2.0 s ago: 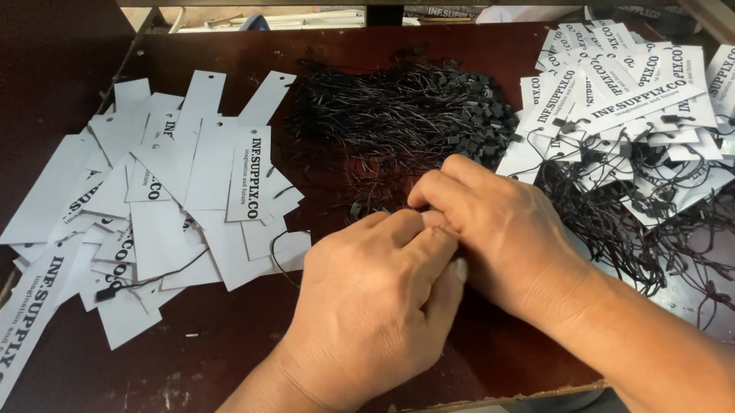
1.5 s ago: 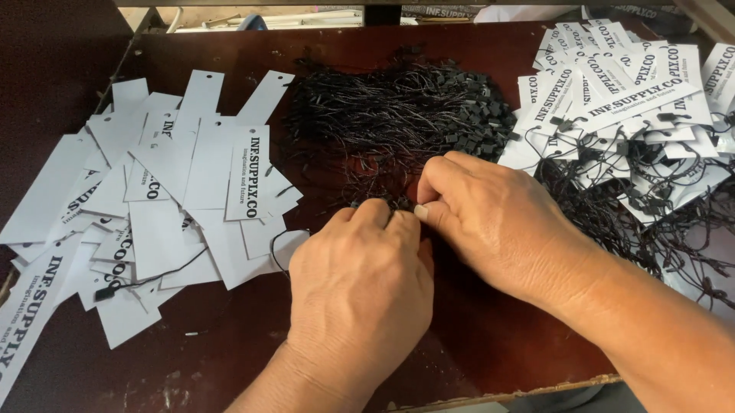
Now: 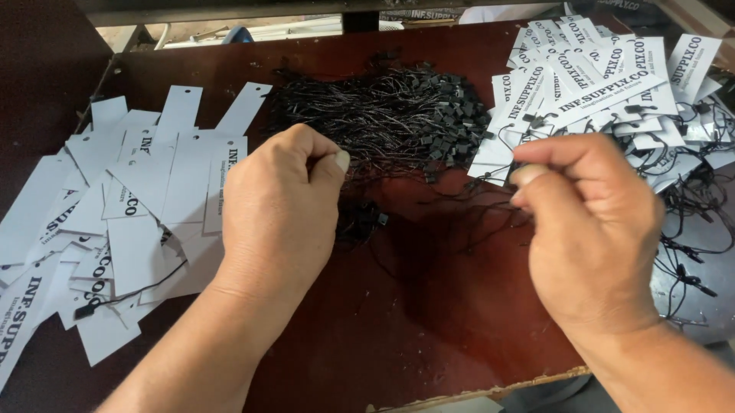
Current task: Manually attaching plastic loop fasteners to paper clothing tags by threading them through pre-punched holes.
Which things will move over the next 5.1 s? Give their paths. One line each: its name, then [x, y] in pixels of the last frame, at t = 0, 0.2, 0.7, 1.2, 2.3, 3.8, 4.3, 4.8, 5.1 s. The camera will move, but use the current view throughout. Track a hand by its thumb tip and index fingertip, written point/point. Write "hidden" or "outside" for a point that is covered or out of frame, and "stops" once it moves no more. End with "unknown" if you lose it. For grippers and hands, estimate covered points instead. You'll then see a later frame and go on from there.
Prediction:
white paper clothing tag: [187, 178] [187, 178] [187, 178] [187, 178] [187, 178] [174, 162] [293, 170] [444, 203] [445, 209]
black string loop fastener: [431, 170] [423, 175] [433, 200] [437, 199] [433, 204] [431, 205] [430, 205] [453, 208] [454, 210]
left hand: [332, 158]/[337, 174] [353, 162]/[358, 168] [416, 191]/[409, 201] [401, 186]/[398, 194] [409, 211]/[435, 175] [121, 216]/[154, 177] [242, 200]/[288, 166] [437, 222]/[464, 197] [442, 233]/[462, 230]
right hand: [527, 173]/[515, 160] [499, 184]/[484, 173] [446, 207]/[439, 200] [465, 188]/[466, 212] [429, 233]/[435, 228] [449, 215]/[453, 228] [443, 218]/[448, 225] [463, 206]/[463, 216] [466, 204]/[466, 216]

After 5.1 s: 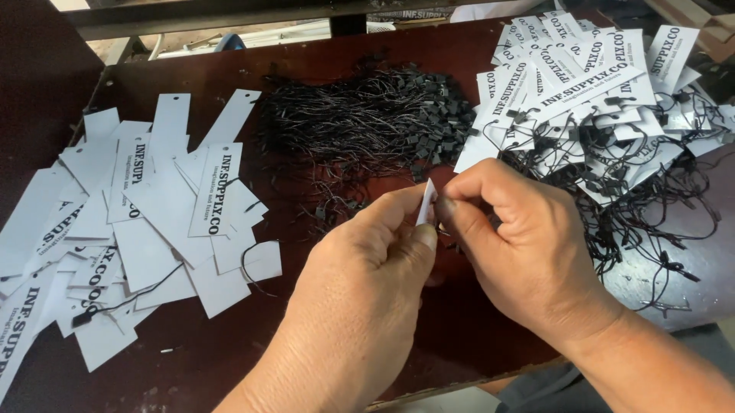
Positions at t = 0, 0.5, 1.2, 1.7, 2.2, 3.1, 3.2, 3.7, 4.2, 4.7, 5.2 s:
white paper clothing tag: [426, 204] [421, 271] [429, 287] [478, 86] [548, 60] [559, 81] stops
black string loop fastener: [441, 206] [440, 198] [423, 189] [356, 155] [473, 175] hidden hidden hidden hidden hidden hidden
black string loop fastener: hidden hidden hidden hidden hidden hidden hidden hidden [372, 219] [393, 211] [405, 180]
left hand: [428, 228]/[448, 225] [419, 200]/[441, 232] [411, 190]/[407, 220] [224, 152]/[238, 137] [337, 217]/[343, 228] [266, 186]/[271, 177] [259, 187]/[266, 179] [307, 207]/[312, 207] [335, 226]/[334, 236] [344, 217]/[332, 213] [365, 185]/[374, 193]
right hand: [452, 200]/[452, 211] [447, 208]/[447, 216] [442, 214]/[424, 185] [479, 170]/[476, 188] [531, 142]/[528, 153] [424, 201]/[412, 194] [389, 226]/[378, 216] [378, 227]/[372, 218] [383, 206]/[398, 217] [414, 203]/[415, 209] [440, 174]/[433, 166]

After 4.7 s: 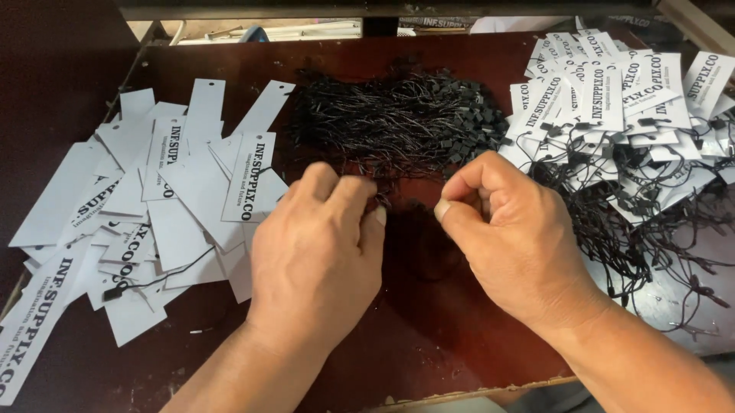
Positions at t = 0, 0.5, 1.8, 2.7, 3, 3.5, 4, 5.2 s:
white paper clothing tag: [248, 177] [248, 177] [248, 177] [248, 177] [248, 177] [248, 177] [256, 163] [229, 159]
black string loop fastener: [425, 212] [441, 182] [462, 178] [459, 145] [441, 174] [436, 196] [428, 213] [421, 212]
left hand: [377, 214]/[365, 209] [400, 184]/[407, 192] [470, 202]/[471, 165] [322, 155]/[328, 177] [377, 170]/[398, 157] [412, 181]/[416, 165] [236, 180]/[216, 179] [205, 124]/[226, 75]
right hand: [447, 206]/[448, 212] [478, 179]/[471, 170] [471, 177]/[475, 164] [591, 143]/[602, 138] [498, 180]/[496, 162] [428, 219]/[431, 234] [437, 215]/[438, 229] [430, 220]/[433, 233]

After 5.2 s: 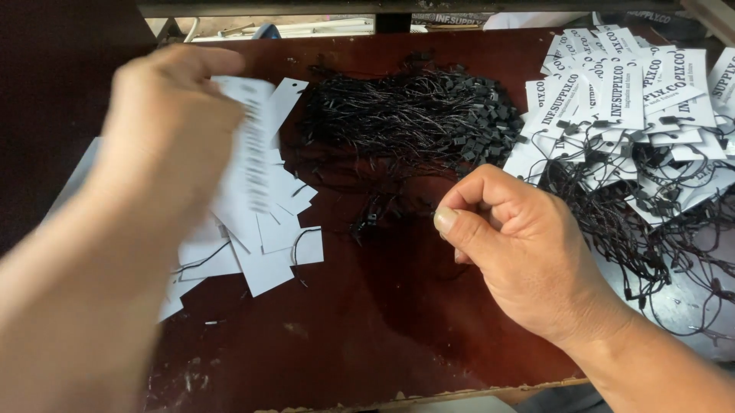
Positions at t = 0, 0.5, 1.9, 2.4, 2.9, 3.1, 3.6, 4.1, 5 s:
white paper clothing tag: [246, 155] [354, 195] [521, 251] [547, 144] [637, 83] [645, 72] [672, 89] stops
black string loop fastener: [434, 210] [439, 207] [435, 202] [389, 171] [453, 167] [539, 169] [594, 152] [661, 130] [661, 130]
black string loop fastener: hidden hidden hidden hidden hidden hidden [445, 233] [445, 233] [447, 211]
left hand: [222, 121]/[243, 72] [330, 168]/[347, 135] [426, 202]/[422, 222] [305, 146]/[307, 162] [317, 170]/[315, 189] [380, 196]/[381, 211] [388, 207]/[388, 223] [407, 228]/[402, 244] [404, 226]/[400, 239]
right hand: [443, 218]/[446, 231] [449, 209]/[451, 223] [442, 212]/[435, 196] [462, 187]/[444, 199] [587, 137]/[579, 147] [619, 124]/[618, 143] [665, 100]/[691, 73] [473, 214]/[467, 204] [458, 209]/[454, 190]

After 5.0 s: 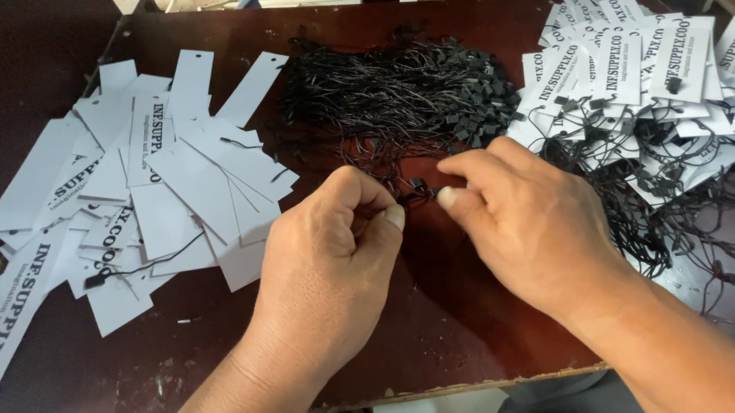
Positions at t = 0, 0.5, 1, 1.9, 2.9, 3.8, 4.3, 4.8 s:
white paper clothing tag: [194, 190] [194, 190] [194, 190] [194, 190] hidden [255, 131] [223, 144] [171, 153]
white paper clothing tag: [238, 158] [238, 158] [238, 158] [238, 158] [238, 158] [257, 141] [217, 174] [174, 194]
black string loop fastener: [438, 196] [452, 191] [477, 172] [438, 178] [458, 210] [462, 206] [458, 211] [458, 214]
left hand: [391, 213]/[386, 227] [388, 206]/[389, 211] [428, 169]/[433, 176] [406, 169]/[424, 141] [238, 141]/[201, 125] [210, 99]/[206, 118] [177, 141]/[157, 106] [115, 96]/[105, 102]
right hand: [449, 194]/[445, 172] [461, 175]/[473, 188] [517, 151]/[512, 138] [477, 180]/[476, 149] [460, 188]/[459, 200] stops

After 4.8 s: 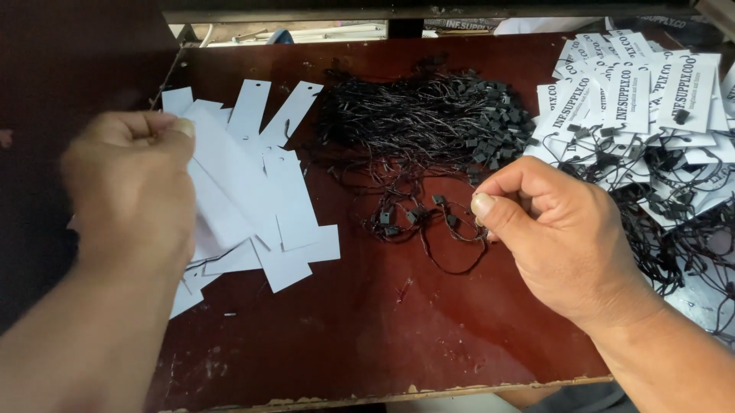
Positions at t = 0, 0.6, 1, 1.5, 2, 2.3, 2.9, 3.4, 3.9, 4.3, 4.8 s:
white paper clothing tag: [224, 166] [252, 125] [353, 171] [422, 224] [484, 189] [484, 186] [471, 261] [520, 268] [484, 283] [540, 130] [647, 79]
white paper clothing tag: [227, 201] [260, 183] stops
black string loop fastener: [479, 226] [479, 225] [478, 220] [474, 214] [491, 196] [490, 202] [473, 197] [474, 207] [465, 201] [458, 201] [533, 172]
left hand: [183, 117]/[174, 122] [182, 88]/[189, 92] [320, 164]/[319, 119] [398, 182]/[403, 168] [501, 199]/[484, 202] [486, 195]/[502, 203] [462, 203]/[482, 206] [466, 207]/[471, 221] [453, 203]/[452, 231] [415, 188]/[425, 197] [407, 217]/[408, 234]
right hand: [482, 201]/[480, 212] [482, 202]/[481, 213] [479, 201]/[480, 212] [474, 204]/[473, 215] [489, 201]/[487, 207] [494, 191]/[495, 197] [491, 205]/[478, 210] [482, 206]/[472, 221] [479, 215]/[469, 201] [493, 195]/[484, 194] [621, 118]/[627, 137]

